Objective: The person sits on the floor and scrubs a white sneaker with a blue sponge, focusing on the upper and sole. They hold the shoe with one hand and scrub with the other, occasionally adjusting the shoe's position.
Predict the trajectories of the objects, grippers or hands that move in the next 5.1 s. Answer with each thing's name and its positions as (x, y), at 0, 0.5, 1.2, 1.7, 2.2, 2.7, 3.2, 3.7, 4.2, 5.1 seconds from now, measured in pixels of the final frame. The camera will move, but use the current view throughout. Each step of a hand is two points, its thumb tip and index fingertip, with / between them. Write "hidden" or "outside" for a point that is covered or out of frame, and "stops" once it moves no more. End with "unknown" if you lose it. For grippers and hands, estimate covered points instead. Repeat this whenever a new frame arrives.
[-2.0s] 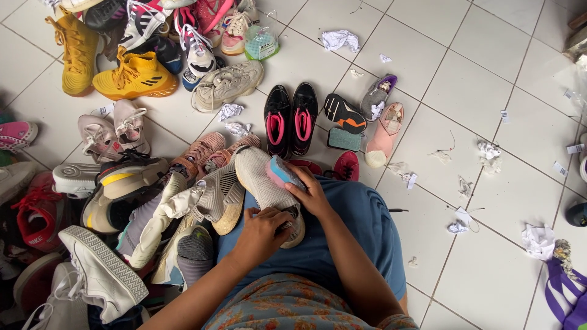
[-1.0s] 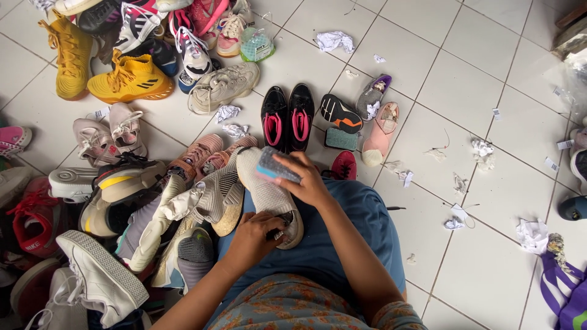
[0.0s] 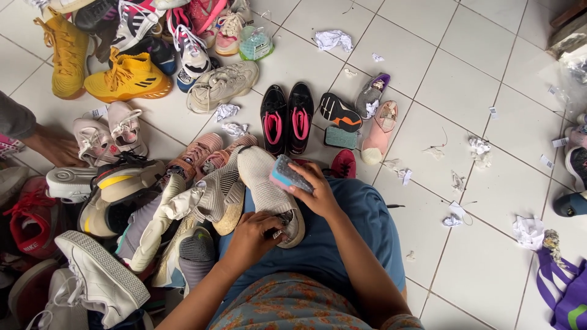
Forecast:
blue and pink sponge: (290, 175) (287, 180) (285, 176) (292, 173) (288, 181) (298, 178) (302, 188) (319, 170) (310, 155) (290, 164)
white knit slip-on sneaker: (269, 195) (268, 195) (269, 195) (269, 194) (270, 195) (270, 194) (272, 193) (279, 183) (276, 143) (268, 130)
left hand: (284, 235)/(281, 230) (283, 235)/(280, 230) (285, 235)/(280, 230) (289, 244)/(284, 229) (287, 250)/(280, 242) (285, 237)/(280, 236) (286, 224)/(276, 222) (281, 189)/(274, 187) (257, 146)/(261, 146) (243, 142)/(247, 145)
right hand: (291, 187)/(290, 165) (288, 192)/(288, 171) (285, 189)/(284, 167) (292, 185)/(294, 162) (292, 193)/(289, 171) (302, 187)/(303, 167) (302, 197)/(304, 176) (318, 182)/(327, 156) (300, 174)/(319, 154) (284, 181)/(297, 163)

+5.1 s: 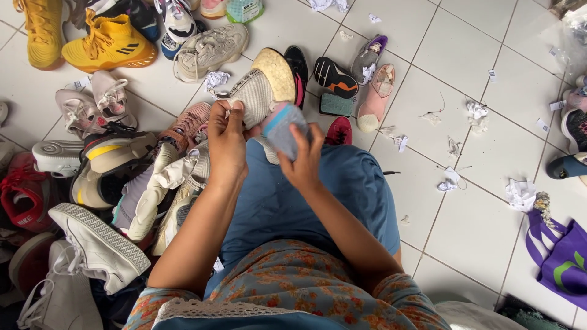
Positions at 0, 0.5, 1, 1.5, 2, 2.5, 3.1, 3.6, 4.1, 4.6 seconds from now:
blue and pink sponge: (285, 128) (285, 144) (330, 126) (315, 128) (312, 128) (309, 128) (301, 133) stops
white knit slip-on sneaker: (261, 93) (251, 91) (282, 128) (269, 161) stops
crumpled white paper stuffing: (175, 172) (175, 172) (175, 172) (175, 172) (178, 171) (176, 172) (176, 172) (179, 170) (181, 165) (186, 164)
left hand: (236, 104)/(241, 108) (226, 103)/(229, 108) (274, 148)/(263, 144) (263, 211)/(257, 198) (206, 187)/(176, 182) (154, 165)/(139, 177) (168, 168)/(150, 170) (165, 162)/(147, 162) (165, 165)/(145, 159) (186, 150)/(147, 158)
right hand: (280, 146)/(293, 126) (280, 160)/(291, 142) (322, 136)/(338, 119) (308, 138)/(324, 121) (306, 139)/(321, 121) (303, 140)/(318, 120) (297, 144)/(310, 124) stops

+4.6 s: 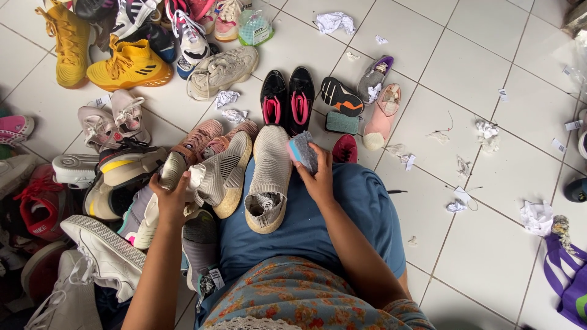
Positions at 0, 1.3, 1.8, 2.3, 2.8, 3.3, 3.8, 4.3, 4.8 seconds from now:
blue and pink sponge: (302, 151) (302, 153) (304, 153) (305, 142) (291, 137) (292, 146) (280, 140) (266, 148) (308, 142)
white knit slip-on sneaker: (224, 174) (225, 176) (228, 176) (204, 136) (256, 162) (262, 171) (265, 173) (267, 175) (267, 166)
crumpled white paper stuffing: (191, 181) (167, 206) stops
left hand: (193, 166)/(157, 173) (220, 190)/(204, 177) (227, 162)/(209, 176) (213, 162)/(199, 176) (242, 180)/(241, 174) (262, 190)/(248, 187) (263, 193)/(255, 189) stops
right hand: (298, 163)/(310, 144) (298, 163)/(311, 144) (300, 164)/(313, 144) (299, 151)/(314, 131) (292, 158)/(290, 131) (297, 168)/(291, 135) (286, 159)/(278, 128) (275, 164)/(262, 135) (316, 162)/(310, 133)

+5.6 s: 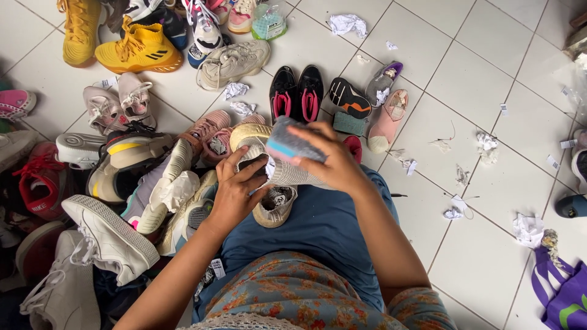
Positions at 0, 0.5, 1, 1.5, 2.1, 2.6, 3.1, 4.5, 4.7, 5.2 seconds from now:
blue and pink sponge: (293, 142) (277, 135) (321, 134) (293, 137) (288, 138) (296, 135) (268, 166) (271, 153) (256, 160) (276, 143)
white knit slip-on sneaker: (286, 165) (287, 164) (280, 149) (266, 139) (261, 136) (256, 118) (252, 107) (236, 162) (235, 140) (227, 138)
left hand: (273, 183)/(266, 181) (271, 182)/(264, 179) (271, 174)/(260, 173) (251, 146)/(242, 169) (238, 145)/(242, 160) (232, 141)/(240, 154) (230, 139)/(241, 147) (244, 157)/(241, 162) (225, 137)/(229, 150) (212, 134)/(216, 149)
right hand: (296, 165)/(291, 132) (283, 151)/(273, 123) (319, 153)/(325, 123) (290, 157)/(297, 129) (282, 157)/(292, 129) (292, 153)/(301, 127) (270, 187)/(271, 161) (266, 177)/(286, 143) (255, 181)/(265, 149) (272, 161)/(282, 136)

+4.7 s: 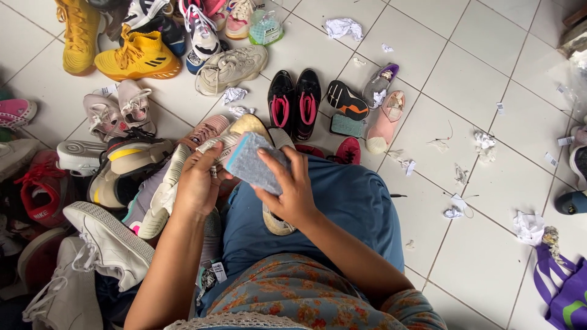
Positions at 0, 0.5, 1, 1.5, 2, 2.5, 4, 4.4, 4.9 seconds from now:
blue and pink sponge: (255, 162) (273, 145) (256, 166) (278, 145) (286, 146) (283, 153) (300, 141) (316, 139) (307, 154)
white knit slip-on sneaker: (233, 143) (225, 141) (226, 136) (218, 137) (219, 136) (256, 158) (283, 180) (283, 176) (279, 177)
left hand: (223, 141)/(228, 153) (211, 137)/(215, 152) (206, 137)/(208, 149) (178, 140)/(187, 137) (180, 148)/(190, 141) (267, 204)/(249, 213) (284, 226)/(257, 225) (284, 225)/(256, 224) (284, 219)/(261, 222)
right hand: (255, 183)/(263, 151) (271, 163)/(280, 138) (259, 181)/(260, 162) (275, 163)/(288, 143) (284, 161)/(296, 143) (288, 175)/(286, 138) (305, 159)/(302, 128) (316, 156)/(324, 128) (306, 170)/(316, 143)

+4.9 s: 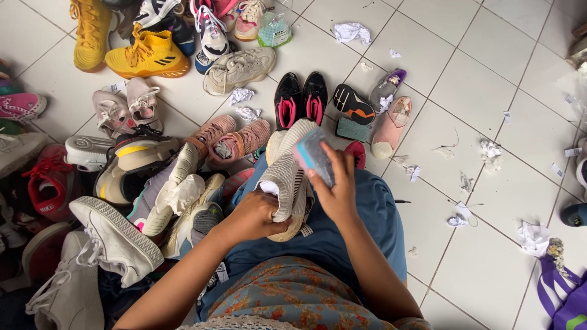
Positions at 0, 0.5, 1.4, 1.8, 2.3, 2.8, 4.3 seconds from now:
blue and pink sponge: (315, 157) (308, 166) (297, 170) (296, 176) (282, 172) (294, 152) (283, 156)
white knit slip-on sneaker: (286, 179) (285, 178) (266, 168) (252, 163) (255, 154) (251, 145) (238, 128)
left hand: (290, 220)/(267, 223) (289, 220)/(268, 223) (281, 205)/(261, 212) (269, 180)/(260, 196) (237, 165)/(249, 167) (226, 148)/(244, 149) (193, 143)/(215, 135)
right hand: (313, 172)/(324, 146) (306, 181)/(315, 154) (296, 187)/(303, 158) (296, 195)/(302, 161) (280, 190)/(288, 166) (290, 172)/(304, 153) (283, 169)/(293, 153)

